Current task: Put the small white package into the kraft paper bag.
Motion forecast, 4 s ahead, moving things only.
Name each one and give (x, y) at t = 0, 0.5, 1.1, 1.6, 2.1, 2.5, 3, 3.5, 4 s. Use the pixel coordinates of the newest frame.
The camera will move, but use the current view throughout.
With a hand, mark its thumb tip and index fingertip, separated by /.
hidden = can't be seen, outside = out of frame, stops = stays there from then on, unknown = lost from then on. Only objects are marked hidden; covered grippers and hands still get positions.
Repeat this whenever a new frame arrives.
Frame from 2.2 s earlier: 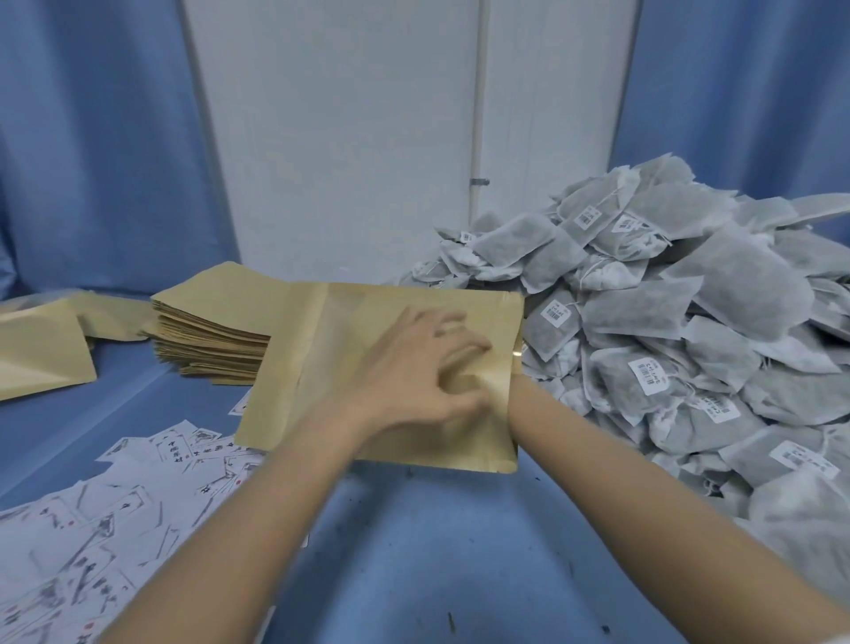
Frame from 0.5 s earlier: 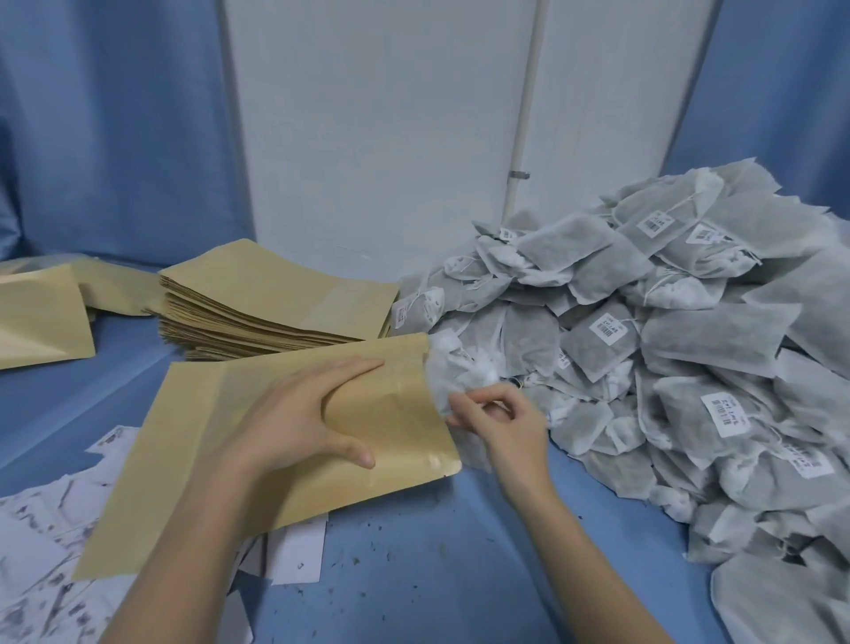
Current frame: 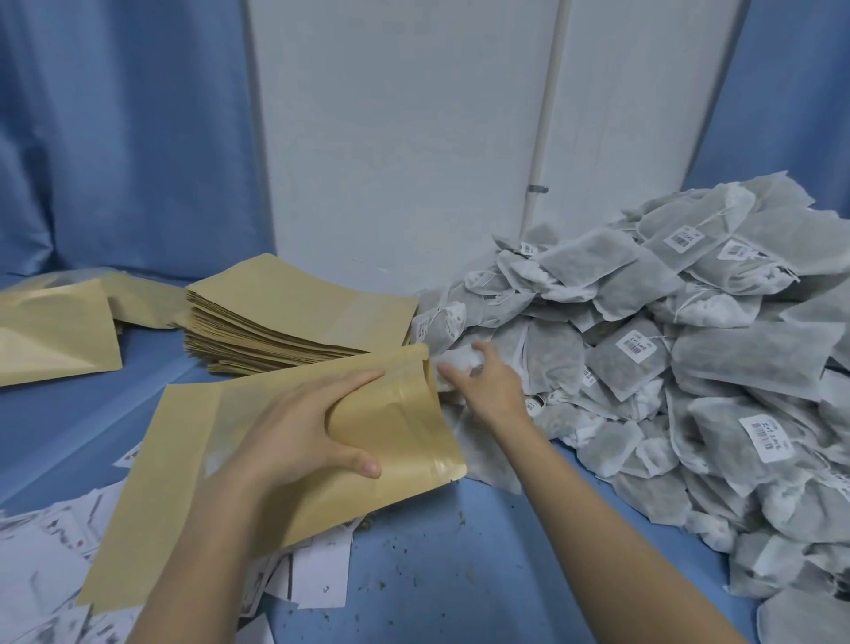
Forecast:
kraft paper bag: (272, 465) (273, 469) (316, 456) (300, 467) (311, 467) (356, 485) (364, 471) (352, 464) (349, 466)
small white package: (458, 363) (469, 379) hidden hidden hidden hidden hidden hidden hidden
small white package: (486, 455) (486, 455) (489, 441) (491, 432) hidden hidden hidden hidden hidden
small white package: (608, 446) (608, 446) (608, 446) (608, 446) (608, 446) (608, 446) (608, 446) (605, 447) (566, 420)
left hand: (384, 479)/(390, 368) (386, 476)/(388, 365) (408, 488)/(426, 379) (404, 488)/(417, 375) (417, 493)/(436, 387) (449, 515)/(474, 401) (455, 500)/(467, 402) (440, 476)/(444, 395) (442, 479)/(449, 394)
right hand: (442, 364)/(470, 345) (496, 384)/(492, 375) (442, 441)/(424, 428) (476, 438)/(501, 395) (452, 434)/(447, 412) (460, 476)/(449, 450) (448, 461)/(437, 435) (616, 459)/(610, 437) (612, 420)/(595, 406)

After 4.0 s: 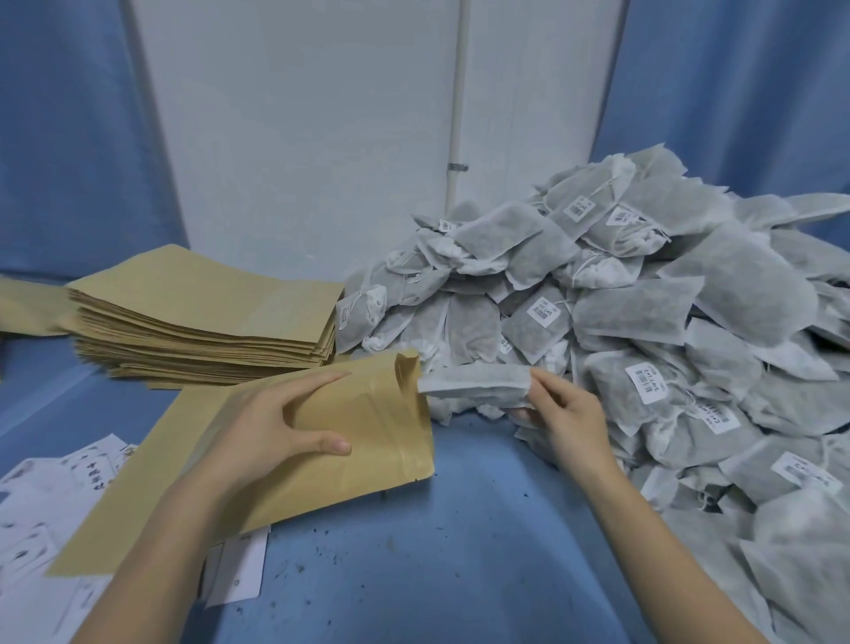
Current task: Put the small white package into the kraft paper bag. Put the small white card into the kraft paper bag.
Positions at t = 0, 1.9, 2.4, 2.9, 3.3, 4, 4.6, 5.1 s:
kraft paper bag: (252, 454) (299, 401) (0, 399) outside outside outside (112, 340) (159, 265)
left hand: (353, 455)/(359, 371) (356, 433)/(375, 331) (102, 437)/(138, 326) (40, 538)/(85, 420) (58, 521)/(99, 412) (95, 466)/(138, 411) (74, 341)/(72, 246) (28, 101)/(36, 79)

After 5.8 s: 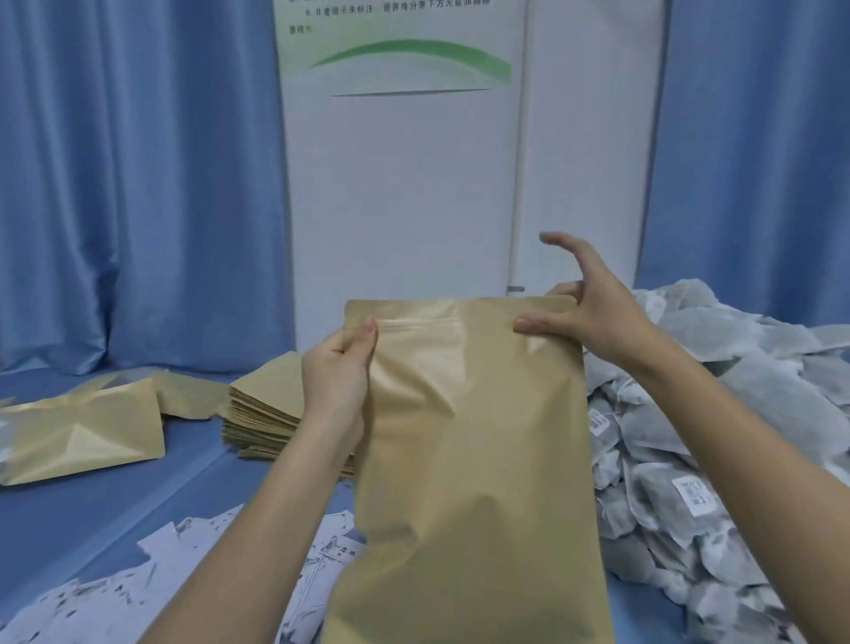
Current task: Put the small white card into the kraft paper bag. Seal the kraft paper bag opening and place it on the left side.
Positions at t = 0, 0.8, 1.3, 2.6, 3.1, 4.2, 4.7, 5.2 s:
kraft paper bag: (467, 471) (487, 467) (488, 469) (493, 476) (471, 466) outside stops
kraft paper bag: (276, 381) (276, 381) (276, 381) (276, 381) (276, 381) (276, 381) (322, 401) (288, 376)
left hand: (372, 317)/(380, 344) (428, 335)/(429, 350) (443, 339)/(433, 367) (391, 339)/(393, 360) (410, 395)/(397, 384) (206, 418)/(215, 426) (270, 425)/(268, 435) (280, 413)/(287, 405)
right hand: (512, 321)/(527, 258) (447, 342)/(483, 344) (445, 351)/(471, 357) (523, 352)/(571, 347) (528, 416)/(518, 422) (225, 388)/(231, 396) (318, 449)/(323, 425) (303, 451)/(294, 420)

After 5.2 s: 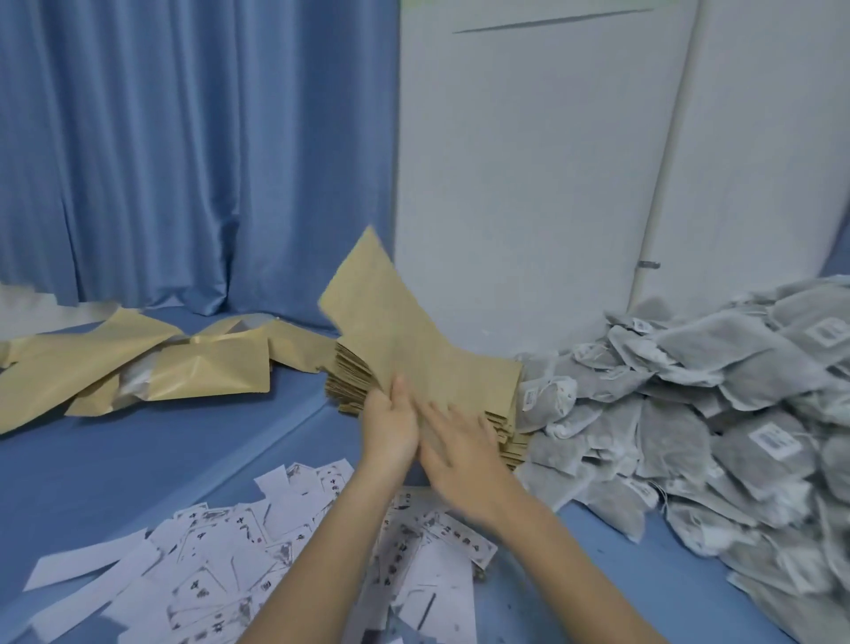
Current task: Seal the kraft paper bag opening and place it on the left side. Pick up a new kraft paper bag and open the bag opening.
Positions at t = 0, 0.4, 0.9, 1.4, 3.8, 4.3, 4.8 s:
kraft paper bag: (412, 339) (526, 411) (486, 508) (490, 539) hidden (667, 490) (630, 492)
left hand: (396, 378)/(400, 370) (432, 460)/(516, 389) (580, 488)/(554, 436) (596, 463)/(574, 465) unknown
right hand: (421, 423)/(411, 387) (609, 390)/(586, 395) (580, 481)/(569, 478) (569, 456)/(559, 467) unknown

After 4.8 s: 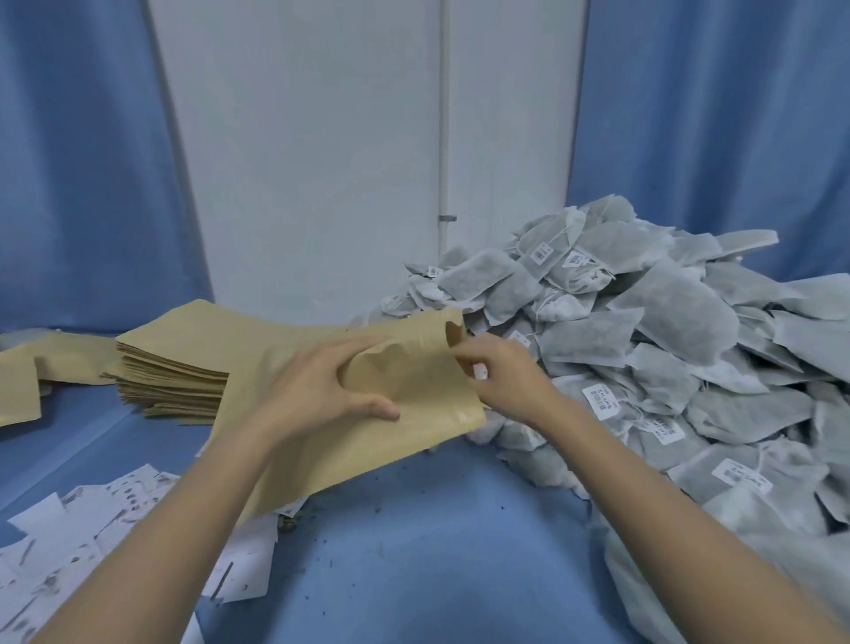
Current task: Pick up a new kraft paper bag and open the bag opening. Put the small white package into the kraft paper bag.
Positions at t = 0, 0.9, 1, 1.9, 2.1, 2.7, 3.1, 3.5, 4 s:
kraft paper bag: (348, 405) (375, 411) (368, 410) (392, 441) (397, 438) (396, 438) (396, 438) (389, 432) (418, 437)
small white package: (591, 402) (591, 402) (591, 402) (554, 388) (540, 385) hidden hidden hidden hidden
small white package: (661, 376) (661, 376) (661, 376) (661, 376) (661, 376) (661, 376) (616, 353) (558, 364) hidden
left hand: (403, 415)/(407, 344) (433, 430)/(429, 351) (423, 419)/(418, 346) (466, 451)/(457, 367) (468, 451)/(461, 364) (468, 449)/(462, 367) (470, 451)/(462, 369) (462, 438)/(451, 359) (472, 463)/(479, 376)
right hand: (453, 366)/(446, 370) (468, 403)/(466, 413) (475, 380)/(469, 383) (599, 355)/(600, 362) (578, 361)/(571, 372) (560, 383)/(561, 362) (626, 367)/(630, 352) (594, 355)/(585, 374) (511, 404)/(510, 394)

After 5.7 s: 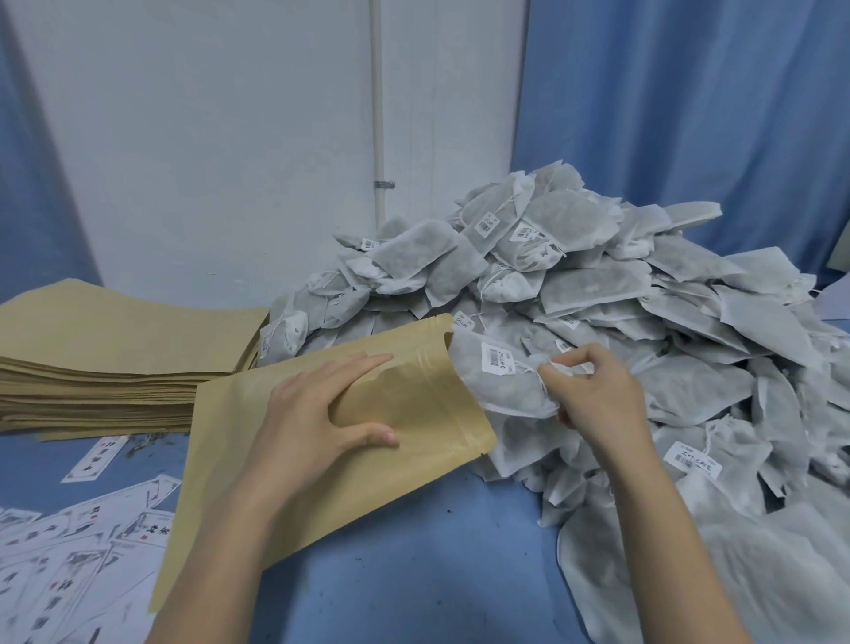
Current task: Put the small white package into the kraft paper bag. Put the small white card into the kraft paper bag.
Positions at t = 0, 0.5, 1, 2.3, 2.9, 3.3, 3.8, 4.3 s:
kraft paper bag: (319, 445) (365, 471) (342, 476) (330, 443) outside outside outside outside
small white card: hidden (160, 534) (160, 534) (160, 534) (160, 534) (149, 530) (135, 526) hidden
left hand: (409, 443)/(401, 351) (442, 493)/(457, 399) (423, 486)/(441, 390) (397, 459)/(417, 354) (2, 504)/(41, 366) outside outside outside
right hand: (540, 372)/(551, 369) (453, 444)/(443, 433) (473, 423)/(464, 414) unknown

